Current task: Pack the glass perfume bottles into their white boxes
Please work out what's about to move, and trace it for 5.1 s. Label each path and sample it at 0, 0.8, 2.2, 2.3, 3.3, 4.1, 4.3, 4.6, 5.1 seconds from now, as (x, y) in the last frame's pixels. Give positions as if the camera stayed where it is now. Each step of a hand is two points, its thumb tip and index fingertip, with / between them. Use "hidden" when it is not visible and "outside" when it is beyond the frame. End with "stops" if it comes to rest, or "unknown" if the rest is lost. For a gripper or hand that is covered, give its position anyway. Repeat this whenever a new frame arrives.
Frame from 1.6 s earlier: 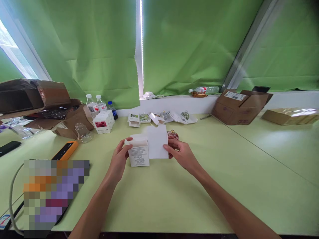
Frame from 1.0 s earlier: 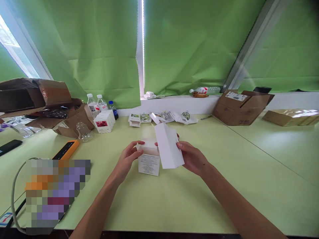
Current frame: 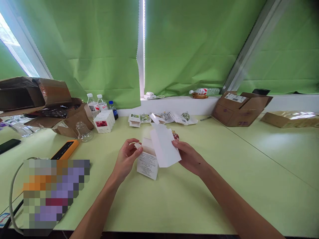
white printed perfume box: (148, 163) (147, 157) (158, 173) (157, 172) (157, 171) (157, 169) (157, 169) (156, 168) (157, 165)
white cardboard insert: (165, 146) (167, 138) (167, 134) (166, 135) (162, 138) (159, 142) (159, 143) (157, 146) (156, 146)
left hand: (142, 148)/(140, 143) (142, 148)/(138, 148) (153, 160)/(152, 150) (153, 160)/(151, 150) (151, 158)/(148, 151) (151, 158)/(148, 145) (152, 158)/(148, 143) (151, 157)/(147, 140) (150, 156)/(149, 145)
right hand: (173, 142)/(166, 144) (176, 137)/(170, 140) (173, 140)/(169, 135) (172, 141)/(168, 136) (168, 146)/(165, 140) (169, 145)/(165, 139) (169, 145)/(166, 136) (168, 147)/(164, 146) (166, 152)/(161, 142)

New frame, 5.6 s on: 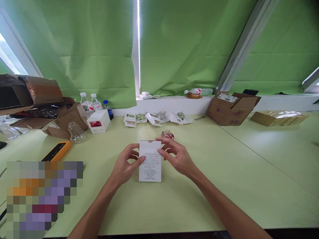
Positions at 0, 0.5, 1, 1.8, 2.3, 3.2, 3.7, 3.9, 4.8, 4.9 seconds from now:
white printed perfume box: (150, 165) (150, 165) (151, 165) (141, 149) (133, 153) (127, 148) stops
round pink glass perfume bottle: (167, 135) (167, 135) (167, 135) (167, 135) (167, 135) (165, 137) (153, 144) stops
left hand: (145, 156)/(144, 147) (145, 156)/(145, 147) (145, 158)/(146, 150) (137, 150)/(126, 134) (131, 148)/(121, 138) (134, 153)/(136, 149) (138, 154)/(140, 153) stops
right hand: (161, 150)/(156, 141) (162, 149)/(157, 143) (162, 152)/(155, 147) (168, 145)/(163, 138) (171, 139)/(168, 136) (169, 144)/(164, 141) (164, 150)/(156, 149) (167, 144)/(162, 141) stops

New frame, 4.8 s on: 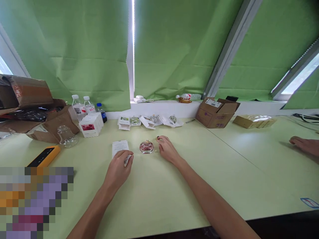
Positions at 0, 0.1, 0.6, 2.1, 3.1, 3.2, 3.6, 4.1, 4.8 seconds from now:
small yellow vial: (158, 139) (159, 139) (159, 148) stops
left hand: (132, 157)/(135, 156) (132, 157)/(135, 157) (132, 157)/(134, 157) (133, 156)/(134, 157) (132, 157)/(134, 157) (132, 157)/(134, 157) (132, 157)/(134, 156) (133, 157)/(134, 157) (142, 154)/(144, 147)
right hand: (161, 146)/(155, 142) (160, 145)/(155, 142) (158, 148)/(155, 148) (159, 151)/(155, 148) (159, 152)/(155, 148) (159, 151)/(157, 147) (164, 149)/(159, 147) (158, 152)/(157, 150) (154, 148)/(153, 147)

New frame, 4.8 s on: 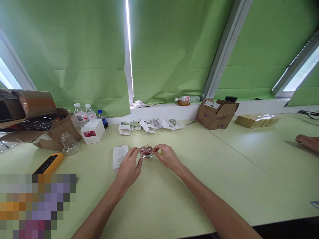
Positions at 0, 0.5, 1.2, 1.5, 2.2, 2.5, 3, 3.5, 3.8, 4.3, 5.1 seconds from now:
round pink glass perfume bottle: (147, 151) (149, 154) (151, 157) stops
left hand: (141, 159)/(143, 151) (147, 155)/(148, 151) (149, 158)/(152, 154) stops
right hand: (154, 152)/(153, 151) (155, 149)/(151, 146) (153, 151)/(149, 146) (152, 151)/(147, 147) (152, 152)/(147, 149) (152, 153)/(147, 149) (152, 153)/(146, 150) stops

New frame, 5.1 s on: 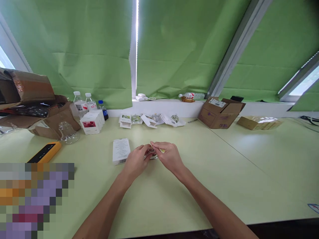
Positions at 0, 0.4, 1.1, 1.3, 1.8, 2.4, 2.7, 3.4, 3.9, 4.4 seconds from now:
right hand: (155, 146)/(148, 146) (156, 147)/(149, 144) (153, 145)/(150, 145) (153, 145)/(151, 147) (155, 145)/(151, 146) (155, 146)/(152, 148) (154, 146)/(154, 149) stops

